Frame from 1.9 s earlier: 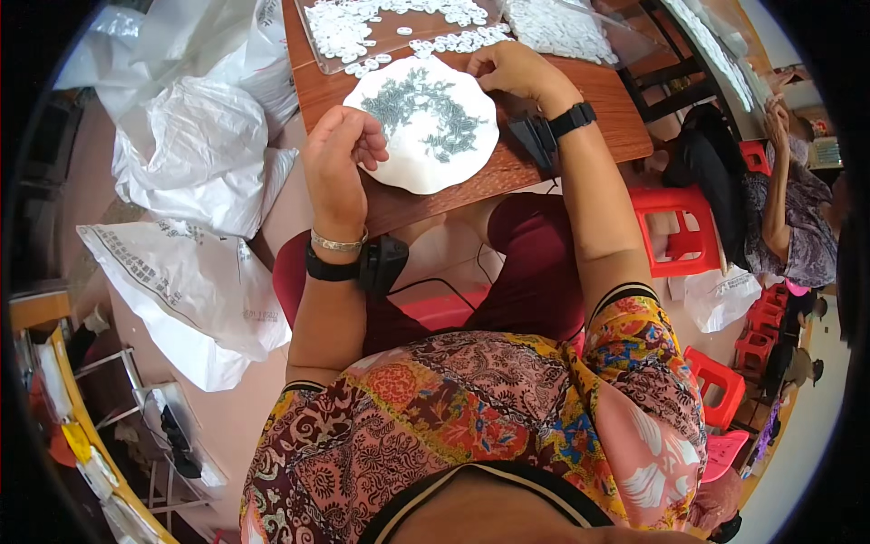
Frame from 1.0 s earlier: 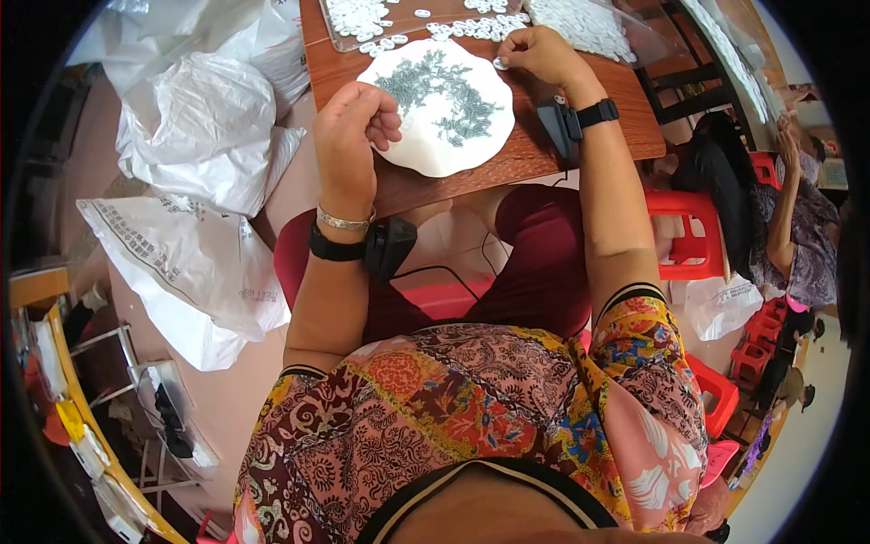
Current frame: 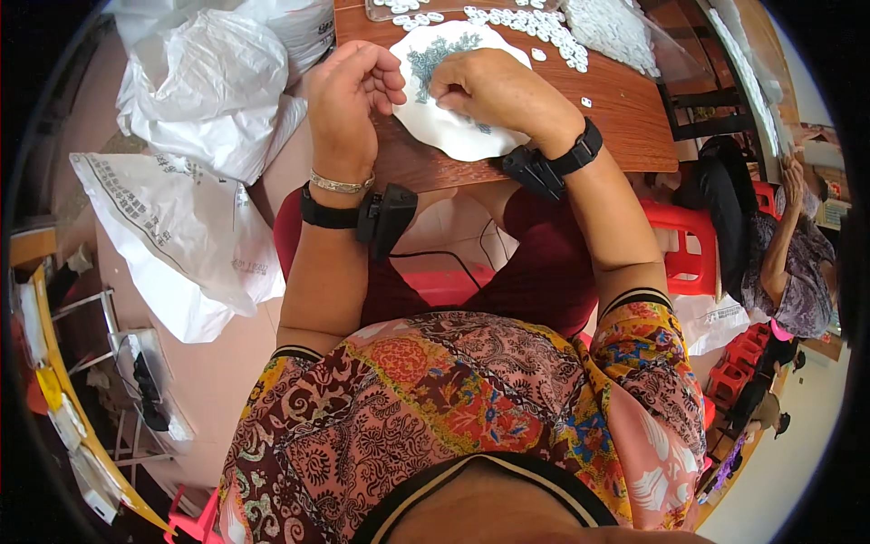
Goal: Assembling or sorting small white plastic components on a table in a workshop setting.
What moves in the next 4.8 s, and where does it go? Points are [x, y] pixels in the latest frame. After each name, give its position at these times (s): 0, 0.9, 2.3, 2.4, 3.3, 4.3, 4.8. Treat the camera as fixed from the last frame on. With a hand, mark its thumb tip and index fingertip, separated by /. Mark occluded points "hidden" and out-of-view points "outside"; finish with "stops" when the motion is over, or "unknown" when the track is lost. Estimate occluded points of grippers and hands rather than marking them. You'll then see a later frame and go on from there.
left hand: [369, 50]/[393, 66] [378, 55]/[399, 71] [373, 52]/[396, 68] [373, 52]/[397, 69] [414, 62]/[429, 78] [430, 72]/[434, 85] [433, 72]/[440, 79]
right hand: [450, 97]/[443, 88] [455, 95]/[454, 91] [448, 89]/[447, 85] [447, 89]/[448, 85] [438, 76]/[441, 65] [450, 75]/[450, 74] [446, 69]/[453, 73]

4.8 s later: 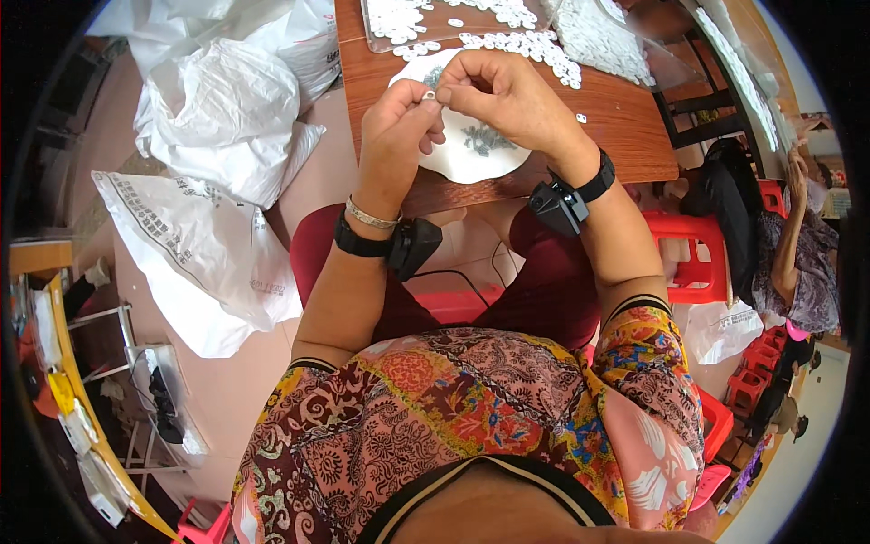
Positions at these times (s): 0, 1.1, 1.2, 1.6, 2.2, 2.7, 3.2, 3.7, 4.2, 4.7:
small white plastic housing: [430, 95] [386, 90] [388, 90] [399, 91] [379, 84] [434, 101] [438, 103] [441, 105] [440, 113] [418, 99]
left hand: [430, 101]/[438, 107] [380, 91]/[395, 87] [380, 91]/[396, 87] [395, 91]/[405, 91] [375, 89]/[389, 90] [434, 104]/[440, 113] [439, 107]/[443, 115] [442, 110]/[446, 118] [446, 120]/[450, 128] [418, 103]/[425, 112]
right hand: [441, 98]/[448, 101] [456, 106]/[436, 98] [468, 101]/[452, 94] [490, 94]/[484, 90] [470, 89]/[479, 87] [460, 91]/[457, 89] [452, 99]/[457, 99] [454, 99]/[461, 102] [453, 108]/[462, 106] [540, 61]/[538, 57]

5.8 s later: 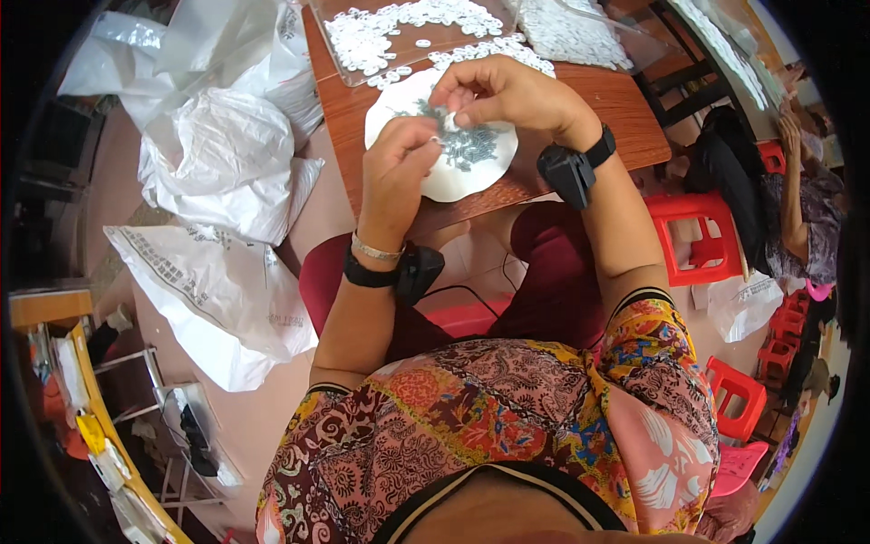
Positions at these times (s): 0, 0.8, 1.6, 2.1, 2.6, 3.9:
small white plastic cover: [450, 121] [427, 110] [422, 113] [426, 116] [416, 125] [409, 133]
small white plastic housing: [438, 139] [423, 134] [416, 131] [418, 133] [416, 134] [409, 136]
left hand: [430, 144]/[434, 142] [416, 136]/[425, 139] [411, 132]/[419, 140] [415, 136]/[421, 142] [412, 137]/[420, 144] [394, 129]/[416, 142]
right hand: [458, 119]/[438, 106] [430, 107]/[433, 110] [431, 113]/[422, 111] [434, 117]/[426, 115] [428, 130]/[420, 124] [413, 141]/[407, 124]

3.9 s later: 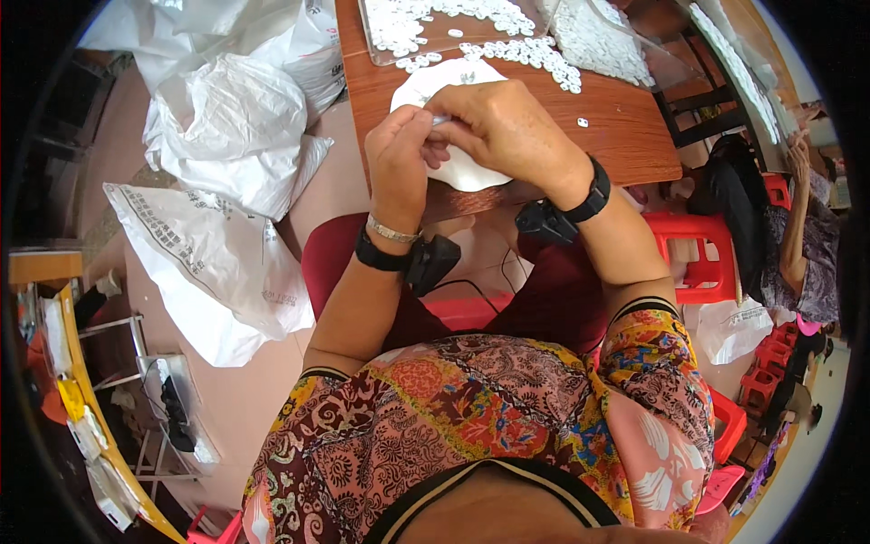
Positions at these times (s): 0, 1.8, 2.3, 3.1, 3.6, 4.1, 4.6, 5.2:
small white plastic housing: hidden [430, 104] [434, 108] [441, 115] [462, 122] [439, 114] [452, 117] [450, 119]
left hand: [423, 114]/[443, 130] [424, 110]/[436, 118] [410, 110]/[421, 124] [436, 121]/[446, 130] [456, 128]/[454, 125] [433, 120]/[449, 132] [445, 119]/[452, 133] [446, 125]/[452, 141]
right hand: [442, 127]/[438, 110] [444, 100]/[442, 102] [460, 134]/[457, 125] [467, 98]/[455, 94] [461, 101]/[461, 111] [453, 120]/[460, 127] [474, 100]/[481, 110] [466, 115]/[470, 117]

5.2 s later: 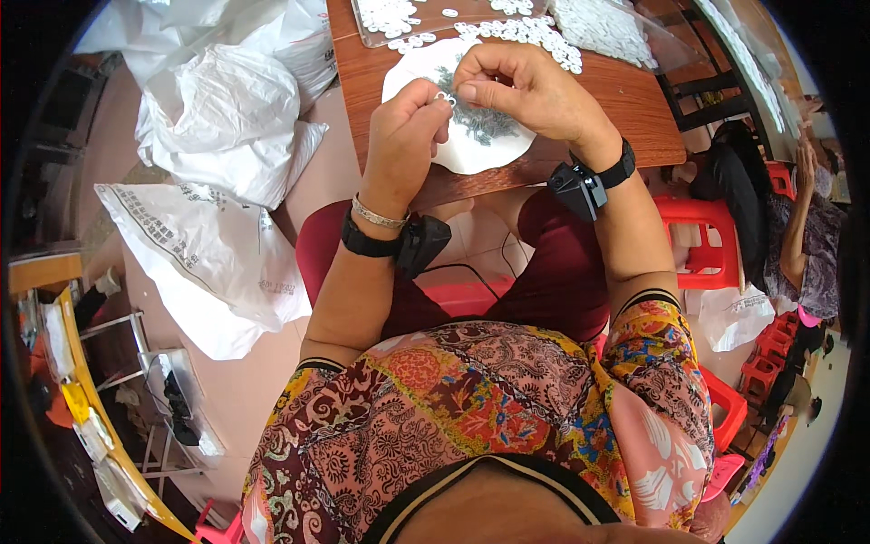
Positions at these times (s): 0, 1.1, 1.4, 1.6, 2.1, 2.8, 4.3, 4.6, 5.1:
small white plastic housing: [446, 98] [438, 100] [426, 95] [432, 97] [444, 100] [431, 92] stops
small white plastic cover: hidden hidden hidden hidden [463, 59] [443, 67] [446, 77] stops
left hand: [442, 104]/[448, 121] [437, 106]/[439, 124] [427, 100]/[428, 118] [431, 103]/[435, 120] [440, 102]/[454, 113] [428, 97]/[439, 108] [426, 99]/[435, 111] stops
right hand: [462, 93]/[466, 95] [507, 50]/[501, 52] [557, 47]/[564, 47] [547, 52]/[554, 50] [471, 56]/[463, 53] [456, 65]/[444, 57] [452, 77]/[438, 74] stops

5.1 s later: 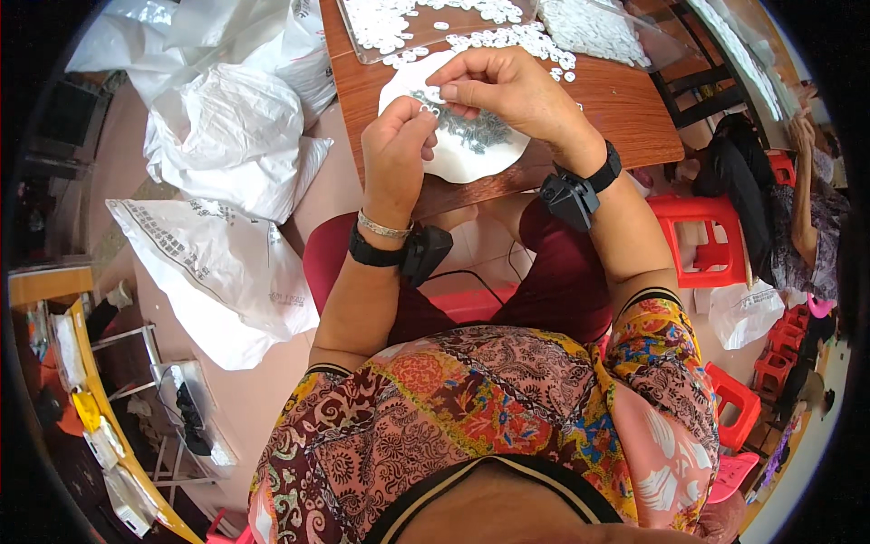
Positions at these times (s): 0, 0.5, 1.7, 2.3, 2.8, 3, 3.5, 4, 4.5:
small white plastic cover: [434, 92] [428, 101] [425, 113] hidden hidden hidden hidden hidden hidden
left hand: [427, 115]/[434, 127] [424, 116]/[437, 125] [407, 108]/[428, 129] [369, 96]/[395, 105] [381, 100]/[407, 111] [378, 99]/[404, 110] [376, 101]/[402, 110] [387, 99]/[409, 111] [428, 116]/[434, 123]
right hand: [445, 91]/[431, 88] [439, 113]/[424, 96] [428, 124]/[420, 108] outside [478, 83]/[475, 81] [474, 82]/[474, 78] [450, 110]/[448, 97] [446, 90]/[468, 92] [424, 102]/[447, 111]

